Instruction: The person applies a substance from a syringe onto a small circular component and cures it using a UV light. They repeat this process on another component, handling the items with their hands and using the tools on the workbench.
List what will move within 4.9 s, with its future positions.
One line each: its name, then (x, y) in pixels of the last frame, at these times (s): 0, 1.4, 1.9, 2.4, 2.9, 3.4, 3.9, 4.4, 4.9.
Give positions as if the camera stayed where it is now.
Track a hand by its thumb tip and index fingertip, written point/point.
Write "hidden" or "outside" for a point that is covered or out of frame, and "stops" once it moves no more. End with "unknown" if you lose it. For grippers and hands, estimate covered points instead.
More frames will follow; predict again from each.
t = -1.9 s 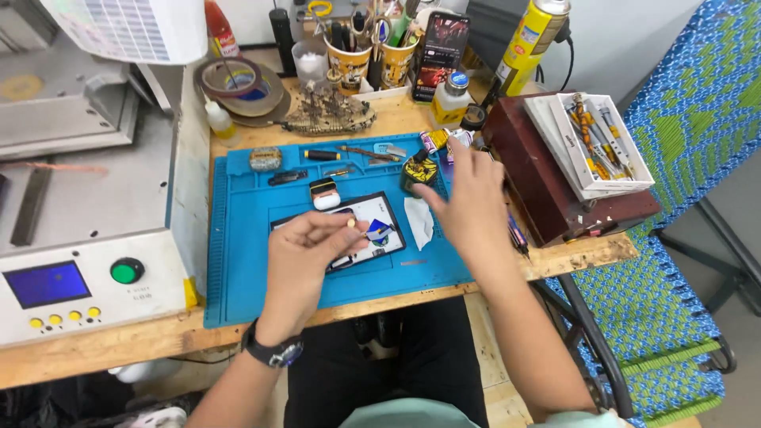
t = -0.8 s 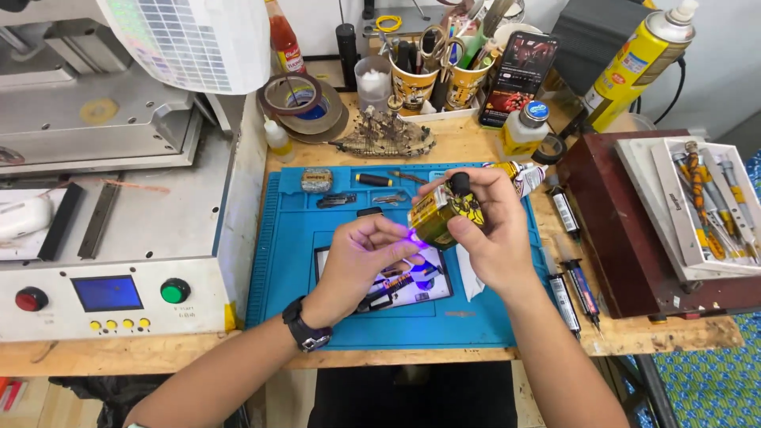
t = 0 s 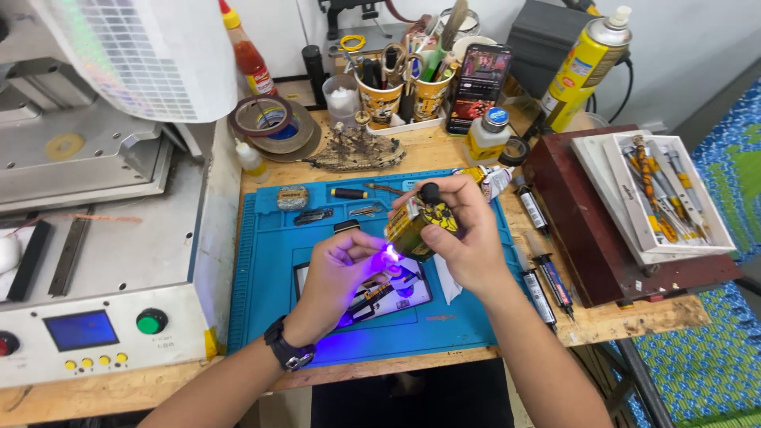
right hand: (423, 229)/(424, 184) (418, 232)/(419, 189) (416, 232)/(418, 188) (416, 231)/(418, 187) (416, 231)/(418, 188) (416, 233)/(417, 189) (424, 232)/(427, 199) stops

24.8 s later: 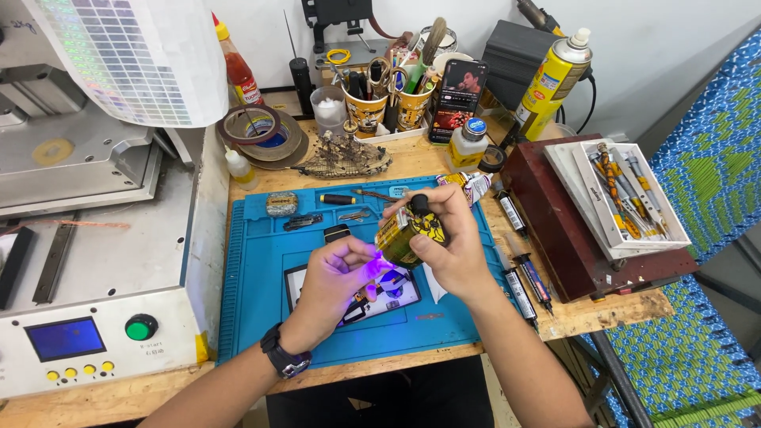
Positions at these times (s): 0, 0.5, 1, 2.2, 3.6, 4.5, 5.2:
small round component: (383, 260) (383, 261) (383, 260) (389, 268) (392, 285) (411, 422) (404, 420)
yellow and black UV lamp: (409, 232) (409, 232) (409, 232) (411, 234) (435, 221) (446, 281) (446, 281)
left hand: (383, 261)/(383, 255) (383, 263)/(384, 257) (383, 262)/(383, 256) (389, 270)/(386, 264) (394, 291)/(390, 282) (416, 421)/(406, 415) (403, 421)/(397, 416)
right hand: (411, 237)/(413, 199) (411, 240)/(412, 199) (411, 240)/(413, 199) (415, 246)/(417, 203) (449, 224)/(455, 150) (462, 350)/(474, 333) (412, 427)/(424, 391)

